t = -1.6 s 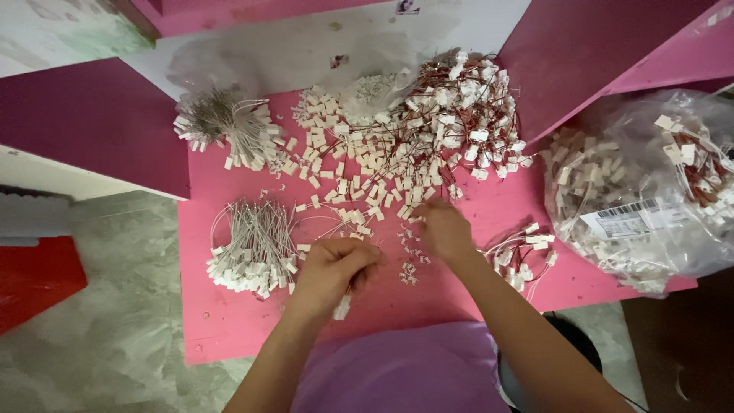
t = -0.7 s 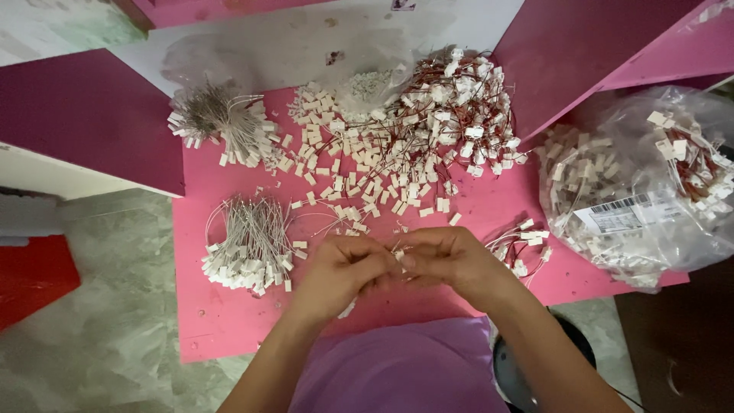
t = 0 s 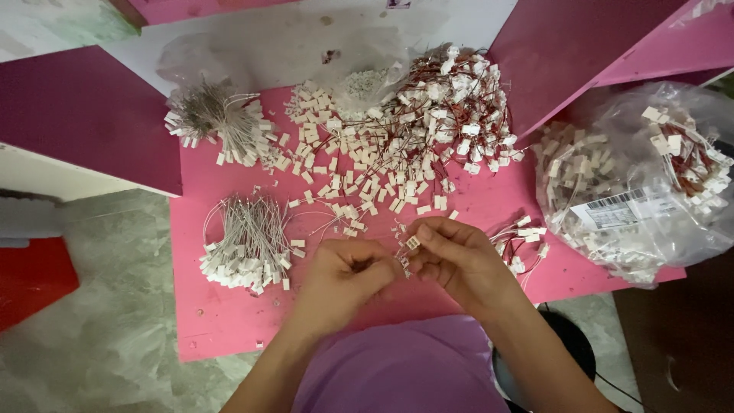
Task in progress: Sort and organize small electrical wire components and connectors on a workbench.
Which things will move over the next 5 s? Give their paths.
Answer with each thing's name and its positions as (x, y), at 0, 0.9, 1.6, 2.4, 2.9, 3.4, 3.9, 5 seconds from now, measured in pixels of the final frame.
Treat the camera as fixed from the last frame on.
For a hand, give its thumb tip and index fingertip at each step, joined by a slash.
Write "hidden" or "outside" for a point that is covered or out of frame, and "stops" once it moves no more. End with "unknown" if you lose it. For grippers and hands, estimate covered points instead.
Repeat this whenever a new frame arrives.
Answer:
red wire with white plug: hidden (347, 315) (414, 275) (398, 291) (402, 298) (399, 298) hidden hidden
small cream connector housing: (413, 243) (403, 256) (399, 247) (453, 244) (419, 253) (426, 243) (430, 227) (411, 235)
left hand: (390, 269)/(398, 277) (388, 267)/(393, 283) (393, 257)/(400, 265) (397, 247)/(401, 236) (403, 235)/(404, 228) (416, 232)/(420, 218) (421, 237)/(424, 217) (408, 245)/(408, 227)
right hand: (425, 232)/(411, 231) (414, 247)/(400, 239) (408, 243)/(398, 231) (462, 232)/(451, 233) (424, 238)/(419, 244) (431, 229)/(420, 235) (443, 215)/(437, 216) (424, 228)/(418, 230)

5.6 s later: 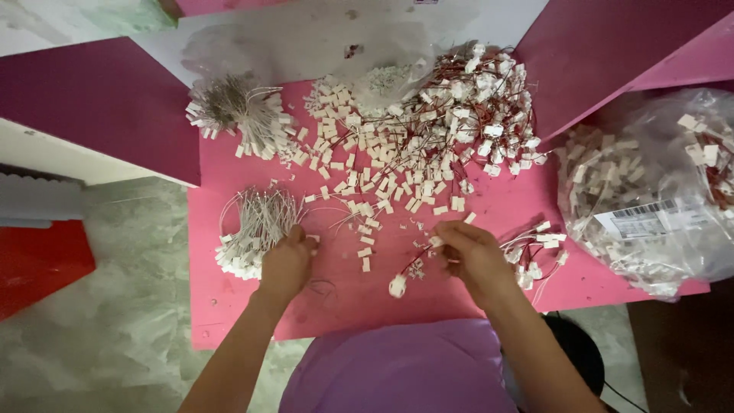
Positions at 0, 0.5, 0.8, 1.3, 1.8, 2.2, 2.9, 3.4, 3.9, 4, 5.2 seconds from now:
red wire with white plug: (403, 279) (418, 302) (425, 303) (411, 322) (411, 302) (455, 312) (464, 324) (470, 331) (477, 297) (476, 297) (439, 303)
small cream connector housing: (436, 241) (434, 254) (440, 254) (402, 270) (379, 267) (414, 278) (427, 284) (425, 309) (459, 261) (460, 263) (438, 256)
white two-wire lead with connector: hidden hidden hidden hidden hidden (380, 253) (388, 243) (383, 248) (389, 282) (388, 285) (370, 276)
bundle of white wire leads: (257, 232) (257, 232) (261, 232) (276, 248) (280, 235) (267, 231) stops
left hand: (308, 257)/(312, 248) (316, 246)/(322, 235) (315, 243)/(314, 235) (286, 222)/(284, 208) (351, 282)/(363, 263) (309, 239)/(310, 231) (390, 254)/(397, 258) (372, 206)/(381, 204) (406, 253)/(412, 258) (403, 258)/(409, 263) (390, 255)/(397, 265)
right hand: (443, 226)/(435, 235) (432, 231)/(425, 248) (435, 229)/(426, 247) (396, 250)/(392, 260) (366, 250)/(366, 260) (394, 265)/(385, 275) (406, 260)/(404, 282) (390, 287)/(401, 304) (439, 228)/(428, 233) (439, 230)/(426, 230) (431, 233)/(421, 243)

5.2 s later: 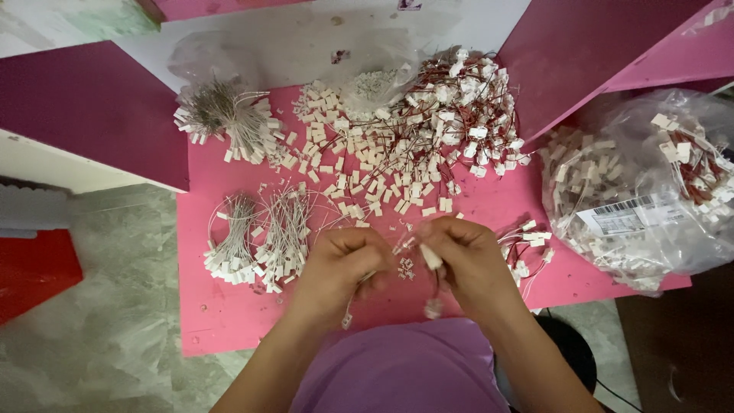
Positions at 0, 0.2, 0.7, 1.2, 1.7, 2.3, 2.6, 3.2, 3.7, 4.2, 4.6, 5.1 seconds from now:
red wire with white plug: (434, 303) (382, 302) (386, 297) (391, 292) (419, 289) (442, 287) (417, 292) (408, 283) (418, 289) hidden hidden hidden
small cream connector housing: (431, 257) (427, 246) (429, 243) (414, 253) (414, 248) (461, 252) (434, 256) (439, 232) (442, 244) hidden hidden hidden
white two-wire lead with connector: (365, 279) (411, 259) (416, 259) (405, 260) (364, 293) (427, 274) (407, 283) (419, 239) hidden hidden hidden hidden
left hand: (384, 257)/(391, 267) (402, 267)/(404, 277) (409, 274)/(405, 279) (404, 262)/(403, 273) (400, 251)/(406, 259) (407, 251)/(403, 243) (426, 238)/(431, 236) (431, 245)/(432, 226) (435, 250)/(439, 238) (545, 350)/(557, 322) (439, 262)/(446, 247) (454, 391)/(461, 367)
right hand: (423, 234)/(413, 245) (436, 224)/(431, 228) (440, 220)/(439, 231) (416, 232)/(420, 245) (429, 230)/(419, 241) (464, 234)/(456, 251) (434, 241)/(428, 252) (449, 217)/(444, 230) (446, 223)/(448, 238) (521, 220)/(536, 213) (427, 203)/(429, 201) (355, 210)/(364, 208)

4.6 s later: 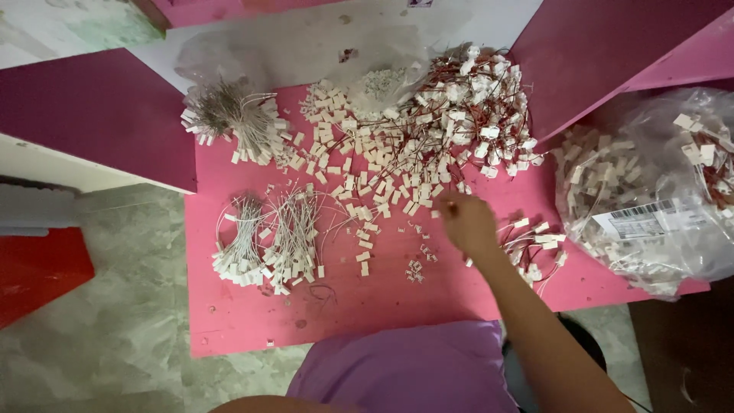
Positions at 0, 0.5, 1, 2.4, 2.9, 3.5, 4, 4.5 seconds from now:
red wire with white plug: hidden hidden hidden (331, 217) (376, 265) (373, 286) (374, 290) (374, 300)
left hand: (447, 265)/(454, 250) (458, 399)/(466, 375) (349, 211)/(352, 214) (309, 188)/(317, 186) (390, 224)/(397, 220) (401, 227)/(413, 234) (416, 237)/(422, 252) (412, 250)/(420, 261)
right hand: (436, 202)/(438, 199) (363, 207)/(372, 205) (364, 208)/(370, 213) (378, 230)/(377, 221) (463, 213)/(469, 211) (437, 229)/(425, 221) (436, 226)/(426, 227) (452, 222)/(444, 203)

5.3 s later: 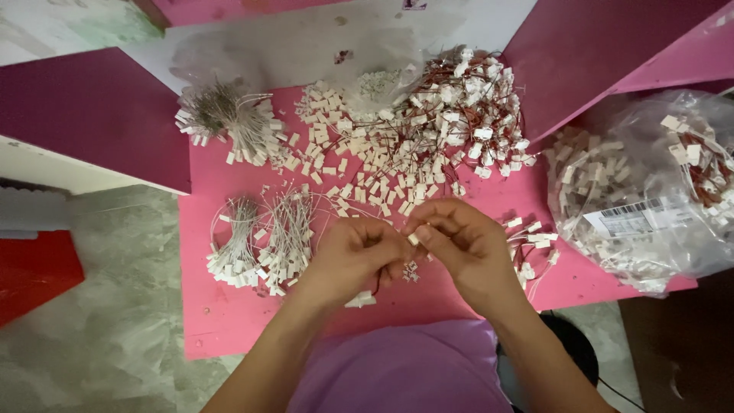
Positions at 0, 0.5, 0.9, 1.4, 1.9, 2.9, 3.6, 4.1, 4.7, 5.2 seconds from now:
red wire with white plug: (366, 296) (379, 258) (387, 233) (418, 259) (394, 266) (398, 264) hidden hidden hidden hidden
small cream connector housing: (413, 239) (413, 234) (442, 229) (450, 244) (424, 250) (424, 248) (427, 234) (427, 233) (425, 238) (417, 249)
left hand: (404, 244)/(411, 255) (399, 243)/(403, 250) (367, 216)/(370, 218) (370, 229)/(371, 227) (365, 232)/(365, 223) (414, 237)/(418, 225) (418, 244)/(420, 223) (419, 245)/(419, 226) (418, 249)/(415, 232) (414, 259)/(413, 243)
right hand: (422, 230)/(415, 212) (420, 231)/(409, 225) (450, 223)/(441, 224) (454, 233)/(448, 241) (427, 239)/(422, 248) (430, 236)/(418, 240) (438, 225)/(424, 224) (442, 224)/(434, 221) (439, 228)/(435, 229) (429, 237)/(426, 241)

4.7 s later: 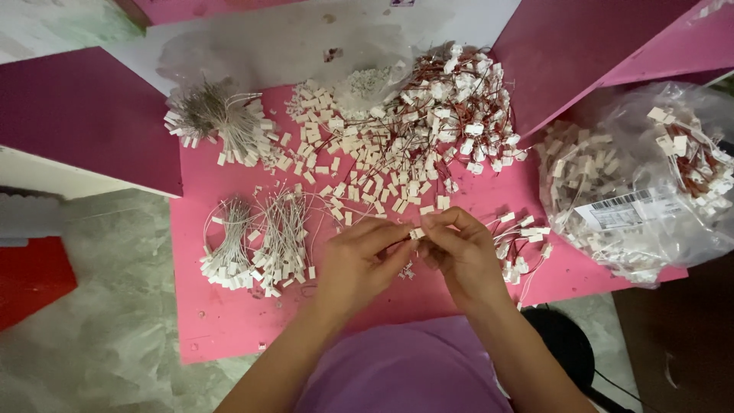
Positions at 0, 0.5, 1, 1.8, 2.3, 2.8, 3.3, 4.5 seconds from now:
red wire with white plug: hidden hidden (393, 268) (415, 301) (408, 321) (397, 336) (405, 283) (418, 250)
small cream connector housing: (417, 233) (410, 244) (426, 246) (428, 243) (428, 260) (412, 293) (445, 245) (439, 237)
white two-wire lead with connector: hidden hidden hidden (389, 218) (391, 222) (378, 229) (415, 226) (423, 248)
left hand: (410, 244)/(407, 227) (406, 254)/(405, 239) (357, 220)/(360, 214) (375, 219)/(380, 208) (387, 229)/(393, 223) (375, 196)/(380, 195) (408, 240)/(404, 241) (411, 263)/(403, 264)
right hand: (431, 222)/(427, 223) (421, 232)/(419, 236) (431, 233)/(426, 243) (412, 218)/(410, 233) (409, 233)/(401, 241) (390, 268)/(385, 273) (432, 210)/(422, 208) (443, 205)/(436, 228)

